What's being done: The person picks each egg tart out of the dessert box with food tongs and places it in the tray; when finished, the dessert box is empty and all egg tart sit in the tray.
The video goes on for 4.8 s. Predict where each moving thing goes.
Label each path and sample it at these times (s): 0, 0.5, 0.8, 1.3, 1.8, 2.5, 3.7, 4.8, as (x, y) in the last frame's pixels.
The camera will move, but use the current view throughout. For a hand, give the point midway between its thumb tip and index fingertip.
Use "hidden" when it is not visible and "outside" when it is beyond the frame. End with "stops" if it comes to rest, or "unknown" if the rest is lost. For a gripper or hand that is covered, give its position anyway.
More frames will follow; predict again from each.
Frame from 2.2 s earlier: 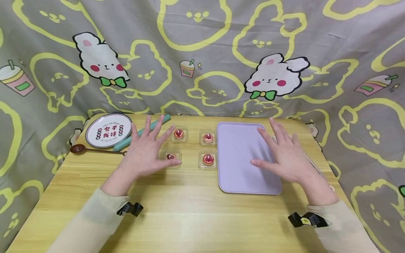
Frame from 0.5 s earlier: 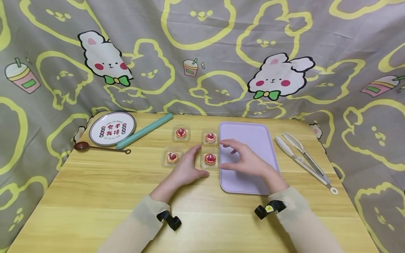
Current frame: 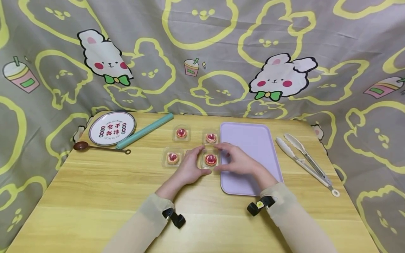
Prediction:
left hand: (208, 159) (209, 160) (209, 162) (209, 165) (208, 165) (209, 164) (210, 155) (206, 150)

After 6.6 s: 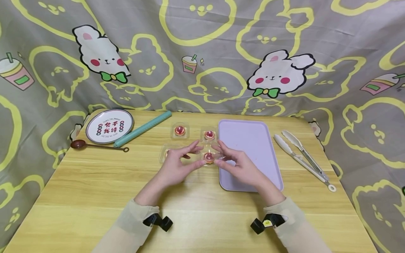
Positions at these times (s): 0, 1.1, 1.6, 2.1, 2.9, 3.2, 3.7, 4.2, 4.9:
clear plastic dome lid: (208, 153) (209, 156) (208, 169) (207, 178) (209, 178) (209, 178) (206, 180) stops
left hand: (203, 151) (202, 156) (201, 170) (200, 180) (202, 179) (202, 179) (197, 174) (170, 156) (166, 154)
right hand: (216, 151) (216, 156) (217, 170) (215, 181) (216, 181) (217, 181) (219, 178) (209, 164) (177, 153)

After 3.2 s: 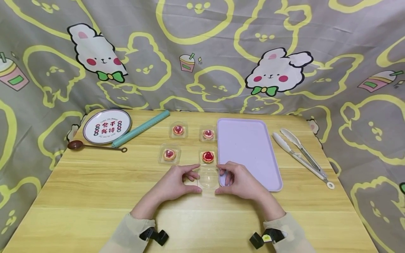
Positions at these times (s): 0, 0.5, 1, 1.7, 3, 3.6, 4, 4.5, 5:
clear plastic dome lid: (169, 153) (169, 153) (169, 153) (169, 153) (169, 154) (169, 154) (170, 152) (174, 149) (183, 151)
left hand: (201, 178) (196, 174) (169, 156) (164, 154) (167, 159) (166, 158) (167, 158) (166, 156) (168, 150)
right hand: (216, 181) (218, 177) (208, 163) (176, 153) (172, 157) (173, 156) (171, 154) (178, 151) (186, 152)

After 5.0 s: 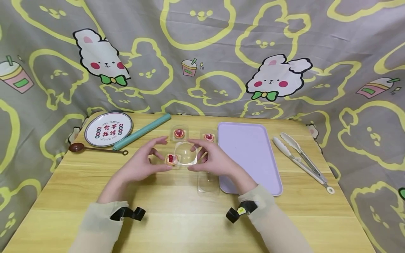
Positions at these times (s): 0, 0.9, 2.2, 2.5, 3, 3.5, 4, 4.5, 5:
clear plastic dome lid: (185, 153) (195, 154) (195, 152) (195, 154) (196, 159) (196, 163) (191, 168) (183, 176) (185, 179)
left hand: (169, 153) (190, 154) (192, 155) (192, 154) (191, 158) (191, 162) (185, 168) (177, 176) (179, 180)
right hand: (187, 155) (203, 152) (202, 153) (204, 151) (203, 156) (203, 161) (197, 168) (189, 178) (191, 181)

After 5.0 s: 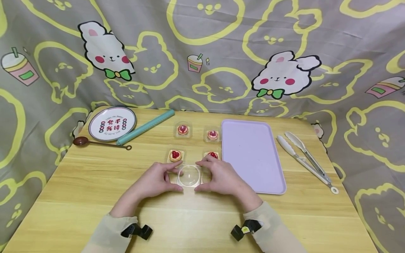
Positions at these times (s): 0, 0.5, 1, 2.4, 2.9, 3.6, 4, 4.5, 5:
left hand: (183, 176) (183, 178) (182, 178) (204, 135) (208, 132) (210, 134) (210, 138) stops
right hand: (195, 178) (195, 180) (196, 181) (220, 135) (218, 132) (217, 136) stops

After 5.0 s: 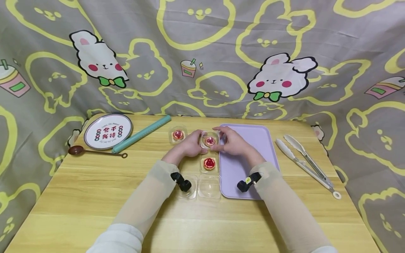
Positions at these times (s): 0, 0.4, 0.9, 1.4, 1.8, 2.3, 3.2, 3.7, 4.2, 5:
clear plastic dome lid: (210, 139) (210, 140) (211, 140) (211, 140) (211, 138) (211, 138) (207, 147) (205, 150) (201, 149) (201, 152)
left hand: (206, 143) (207, 143) (207, 144) (207, 143) (206, 141) (203, 134) (202, 145) (199, 148) (196, 153) (196, 150)
right hand: (212, 140) (214, 142) (215, 142) (215, 141) (216, 139) (217, 138) (213, 149) (215, 148) (211, 152) (211, 151)

